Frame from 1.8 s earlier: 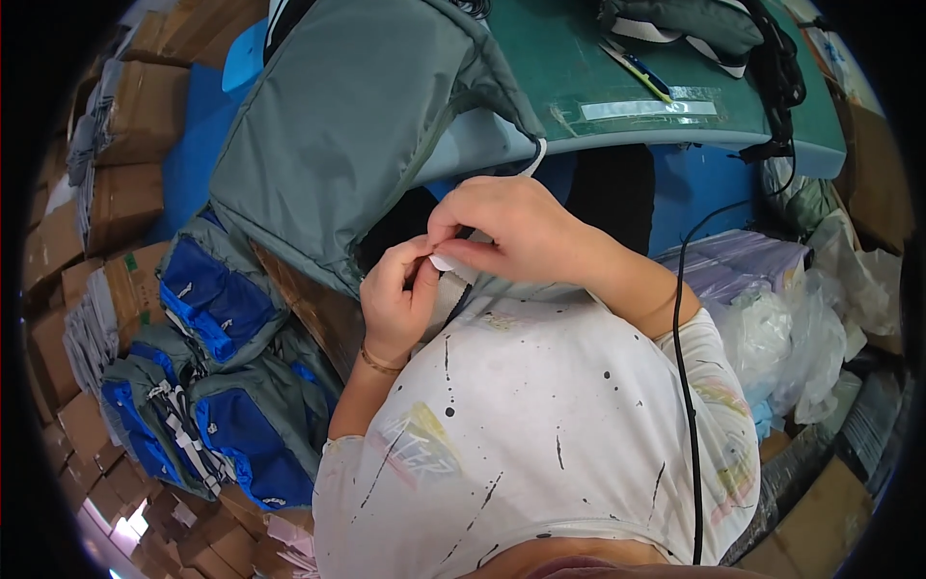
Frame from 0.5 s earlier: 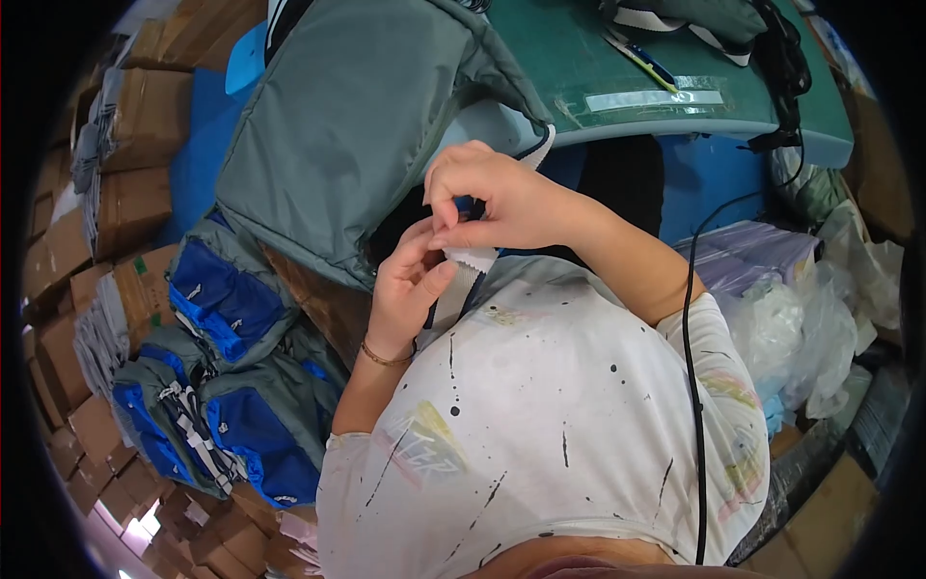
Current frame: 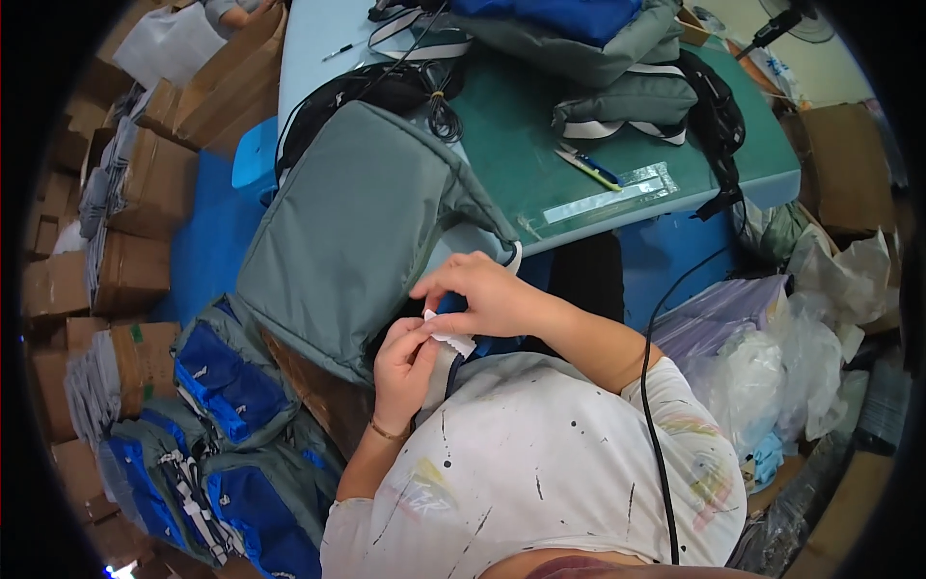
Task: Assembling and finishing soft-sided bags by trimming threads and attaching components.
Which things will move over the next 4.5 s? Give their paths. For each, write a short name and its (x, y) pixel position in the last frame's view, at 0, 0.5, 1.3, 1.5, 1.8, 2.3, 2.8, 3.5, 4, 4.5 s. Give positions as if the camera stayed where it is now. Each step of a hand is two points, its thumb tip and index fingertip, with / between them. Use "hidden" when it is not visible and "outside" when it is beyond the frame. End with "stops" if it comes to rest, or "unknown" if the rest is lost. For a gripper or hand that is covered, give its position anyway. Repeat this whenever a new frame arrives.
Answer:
gray-green fabric bag with strap: (359, 232) (347, 230) (346, 236) (345, 235) (347, 244) (348, 237) (346, 240) (353, 239) (342, 247) (341, 244)
small white cloth with zigzag edge: (450, 337) (449, 321) (442, 305) (443, 304) (437, 298) (459, 317) (439, 303) (445, 304) (449, 304) (495, 334)
left hand: (434, 344)/(437, 330) (441, 340)/(437, 314) (434, 324)/(431, 307) (436, 325)/(430, 293) (461, 328)/(437, 295) (445, 310)/(444, 286) (450, 328)/(433, 299) (454, 320)/(461, 307) (484, 327)/(449, 274) (419, 290)/(389, 240)
right hand: (436, 325)/(427, 303) (428, 305)/(436, 299) (411, 284)/(419, 283) (417, 291)/(418, 290) (409, 286)/(417, 282) (418, 310)/(421, 305) (409, 283)/(417, 282) (411, 315)/(421, 308) (474, 295)/(476, 284) (493, 311)/(469, 299)

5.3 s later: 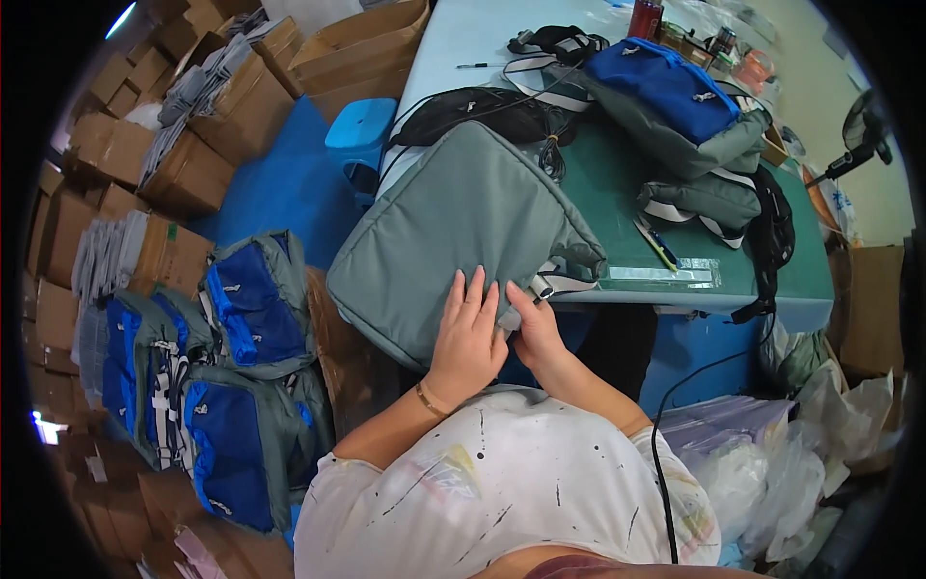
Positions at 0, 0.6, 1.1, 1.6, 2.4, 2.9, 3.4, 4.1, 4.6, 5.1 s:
gray-green fabric bag with strap: (456, 239) (453, 244) (453, 246) (451, 250) (449, 268) stops
left hand: (496, 333)/(494, 286) (489, 330)/(485, 285) (476, 324)/(471, 284) (445, 331)/(461, 296) (430, 343)/(450, 334) (434, 344)/(451, 334) (436, 346)/(452, 334) (426, 342)/(447, 322) (430, 343)/(450, 323) (431, 345)/(455, 325)
right hand: (514, 284)/(505, 272) (487, 319)/(475, 315) (477, 343)/(470, 333) (480, 368)/(475, 343) (603, 270)/(604, 259) (538, 208)/(538, 201) (533, 229)/(538, 225) (610, 320)/(614, 322) (571, 235)/(573, 224) (531, 191)/(532, 188)

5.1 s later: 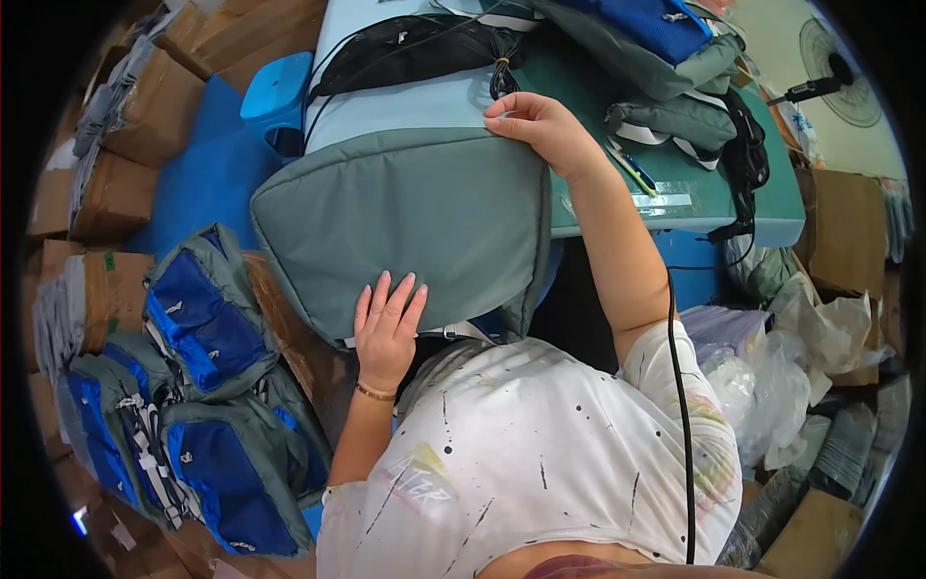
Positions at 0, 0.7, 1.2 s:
gray-green fabric bag with strap: (405, 229) (403, 230) (287, 209)
left hand: (399, 315)/(422, 289) (399, 309)/(415, 282) (259, 332)/(244, 298)
right hand: (487, 123)/(487, 120) (550, 131)/(544, 126) (553, 140)/(548, 133)

